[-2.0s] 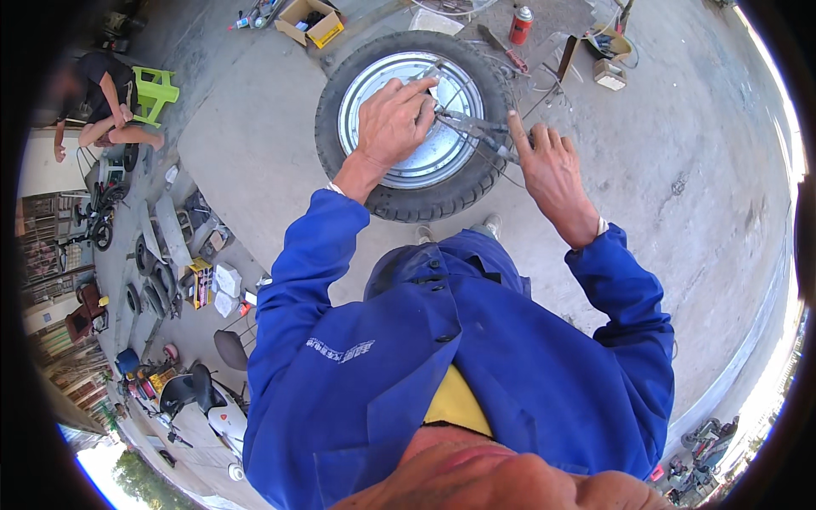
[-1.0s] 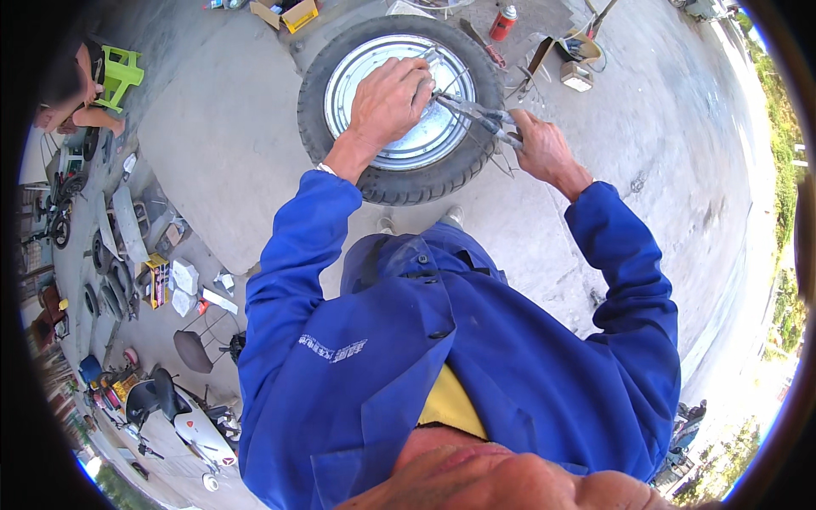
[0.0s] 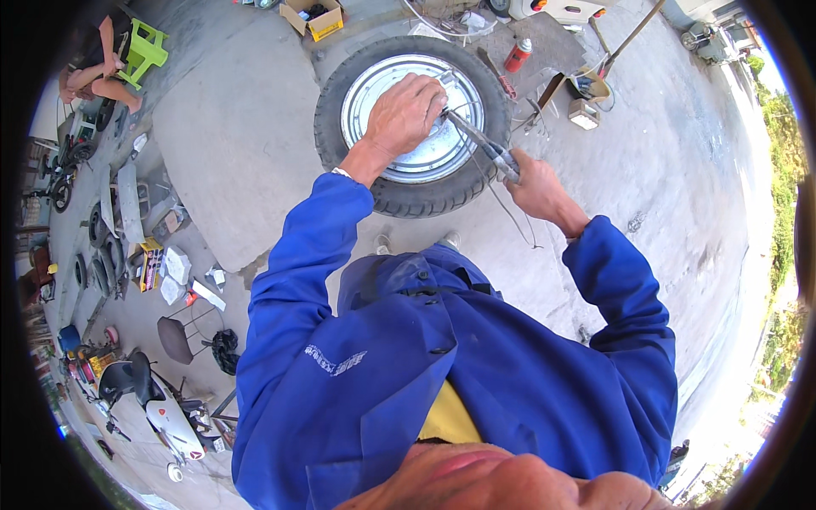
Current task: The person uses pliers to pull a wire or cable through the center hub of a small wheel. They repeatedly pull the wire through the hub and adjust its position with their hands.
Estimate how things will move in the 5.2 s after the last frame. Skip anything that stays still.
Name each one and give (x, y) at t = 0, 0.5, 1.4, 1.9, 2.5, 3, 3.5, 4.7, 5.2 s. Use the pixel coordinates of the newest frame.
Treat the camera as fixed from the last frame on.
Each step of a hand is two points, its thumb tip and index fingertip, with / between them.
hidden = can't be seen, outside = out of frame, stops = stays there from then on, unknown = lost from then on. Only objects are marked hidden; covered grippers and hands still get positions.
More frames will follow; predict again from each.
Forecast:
metal locking pliers: (485, 144) (483, 147) (488, 136) (493, 133) (489, 131) stops
left hand: (444, 99)/(441, 96) (446, 106)/(442, 97) (448, 131)/(456, 97) (445, 131)/(449, 110) (447, 131)/(447, 116) stops
right hand: (511, 180)/(511, 163) (501, 181)/(505, 166) (511, 173)/(512, 158) (522, 164)/(515, 127) (522, 167)/(517, 127) (518, 171)/(516, 127) (514, 174)/(514, 129) (519, 164)/(515, 125) (519, 164)/(516, 125)

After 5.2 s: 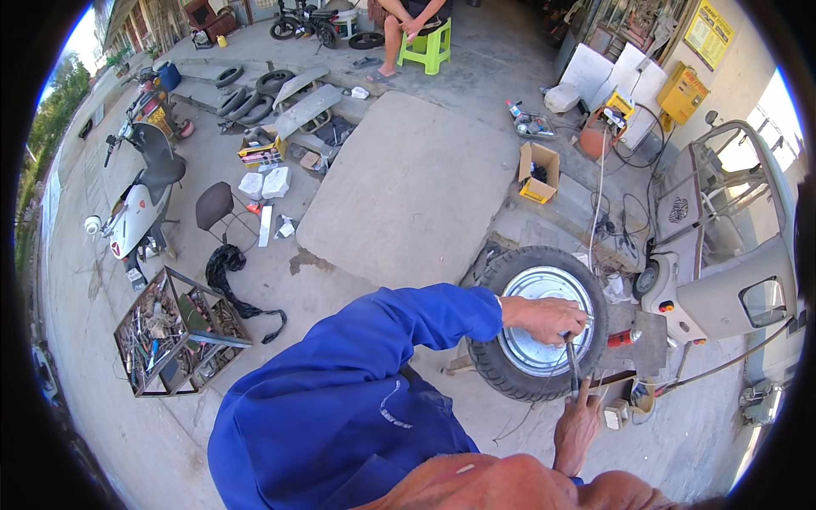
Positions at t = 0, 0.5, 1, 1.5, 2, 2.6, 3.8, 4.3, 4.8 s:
metal locking pliers: (573, 366) (572, 366) (572, 366) (572, 367) (573, 366) (573, 368) (575, 374) (580, 367) (589, 363)
left hand: (556, 347)/(563, 339) (556, 346)/(563, 339) (556, 347)/(563, 340) (557, 346)/(563, 340) (556, 348)/(563, 340) (557, 347)/(563, 340) (562, 348)/(565, 342) (425, 307)/(419, 271) (221, 329)/(194, 327)
right hand: (567, 405)/(590, 380) (566, 406)/(589, 380) (567, 405)/(589, 381) (566, 406)/(588, 381) (569, 402)/(586, 394) (570, 403)/(584, 398) (576, 406)/(581, 400) (577, 398)/(584, 389) (582, 393)/(594, 386)

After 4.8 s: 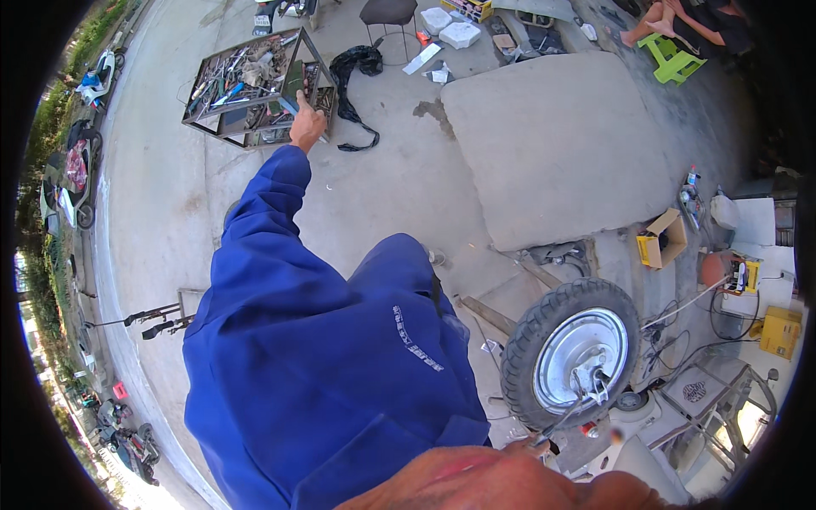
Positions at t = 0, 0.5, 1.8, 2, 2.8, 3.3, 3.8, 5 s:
left hand: (319, 111)/(294, 92) (312, 111)/(291, 93) (320, 118)/(305, 98) (322, 120)/(305, 99) (328, 118)/(320, 104) (328, 118)/(316, 102) (325, 118)/(315, 103) (374, 117)/(373, 119)

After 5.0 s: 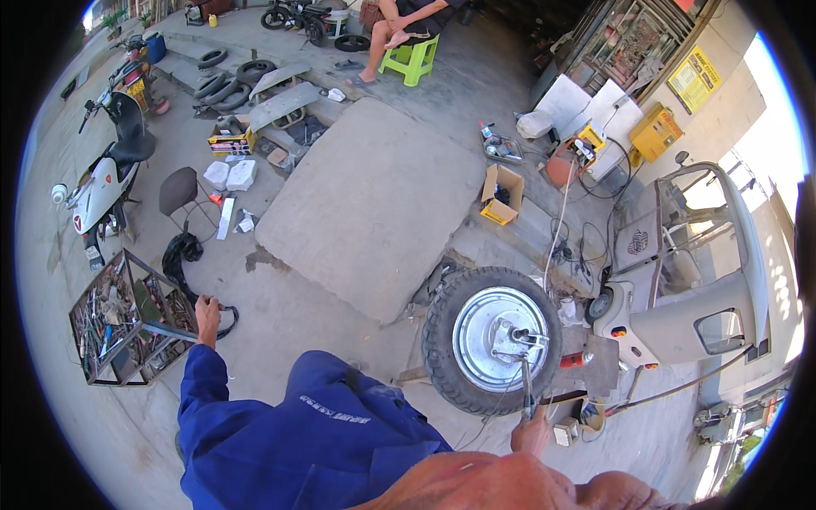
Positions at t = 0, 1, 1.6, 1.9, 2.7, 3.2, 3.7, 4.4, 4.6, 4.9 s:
metal locking pliers: (527, 388) (516, 387) (515, 397) (518, 394) (516, 391) (502, 390) (518, 378) (522, 376) (525, 423) (575, 424)
thin metal wire: (492, 411) (479, 408) (486, 427) (499, 437) (518, 439) (488, 429) (531, 429) (558, 412) (551, 411) (538, 410)
left hand: (213, 299)/(214, 301) (539, 340)/(536, 334) (538, 339)/(533, 334) (538, 337)/(535, 333) (539, 334)/(536, 331) (523, 369)/(547, 351) (524, 431)/(527, 425) (551, 422)/(555, 413) (544, 419)/(556, 402) (510, 417)/(526, 407)
right hand: (525, 421)/(533, 414) (523, 422)/(524, 415) (509, 420)/(511, 420) (509, 420)/(509, 422) (494, 415)/(496, 428) (484, 412)/(481, 422) (497, 425)/(497, 433) (510, 416)/(507, 417) (520, 417)/(512, 420) (566, 433)/(553, 432)

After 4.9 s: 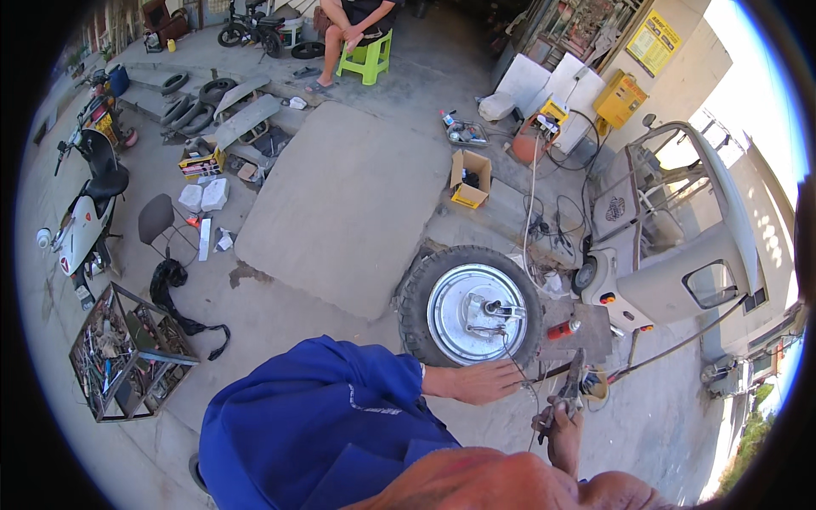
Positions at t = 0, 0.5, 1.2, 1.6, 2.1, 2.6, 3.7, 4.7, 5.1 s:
metal locking pliers: (567, 393) (524, 406) (543, 400) (560, 396) (572, 396) (567, 401) (572, 477) (484, 370) (411, 455)
thin metal wire: (528, 382) (480, 355) (509, 342) (516, 345) (514, 361) (502, 358) (522, 396) (518, 400) (491, 400)
left hand: (500, 393)/(515, 381) (499, 348)/(501, 338) (504, 347)/(501, 342) (502, 362)/(499, 354) (504, 371)/(495, 367) (495, 375)/(486, 369) (514, 402)/(527, 396) (515, 411)/(516, 409) (490, 427)/(496, 417)
right hand: (559, 403)/(547, 403) (512, 427)/(515, 422) (530, 434)/(551, 418) (548, 422)/(568, 408) (557, 410)/(568, 403) (552, 412)/(561, 408) (564, 480)/(570, 468) (477, 421)/(497, 406) (416, 478)/(429, 460)

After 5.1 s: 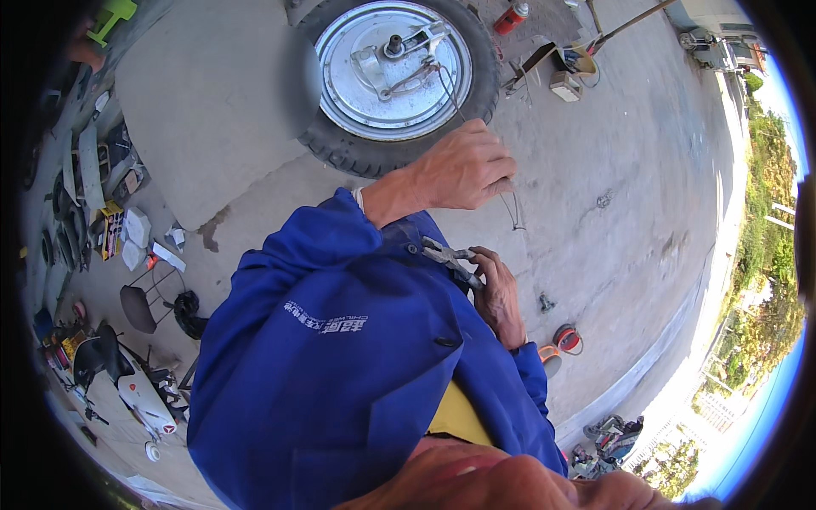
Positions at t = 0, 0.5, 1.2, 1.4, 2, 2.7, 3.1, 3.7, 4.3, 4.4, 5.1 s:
metal locking pliers: (453, 261) (559, 256) (513, 140) (478, 116) (481, 93) (482, 88) (489, 96) (480, 101) (491, 90) (495, 93) (475, 108)
thin metal wire: (485, 159) (460, 164) (428, 163) (410, 158) (399, 152) (388, 155) (336, 117) (320, 75) (326, 72) (328, 65) (369, 0)
left hand: (507, 193)/(506, 178) (464, 203)/(458, 190) (434, 167)/(442, 157) (412, 160)/(423, 155) (404, 156)/(410, 149) (386, 170)/(393, 163) (326, 128)/(334, 122) (309, 76)/(314, 78) (320, 71)/(320, 70) (323, 64)/(323, 64) outside
right hand: (476, 280)/(472, 256) (550, 272)/(546, 266) (523, 162)/(508, 158) (488, 130)/(473, 130) (488, 102)/(485, 97) (498, 89)/(490, 92) (500, 104)/(493, 106) (493, 118)/(484, 121) (503, 106)/(484, 107) (509, 110)/(486, 115) (494, 124)/(461, 133)

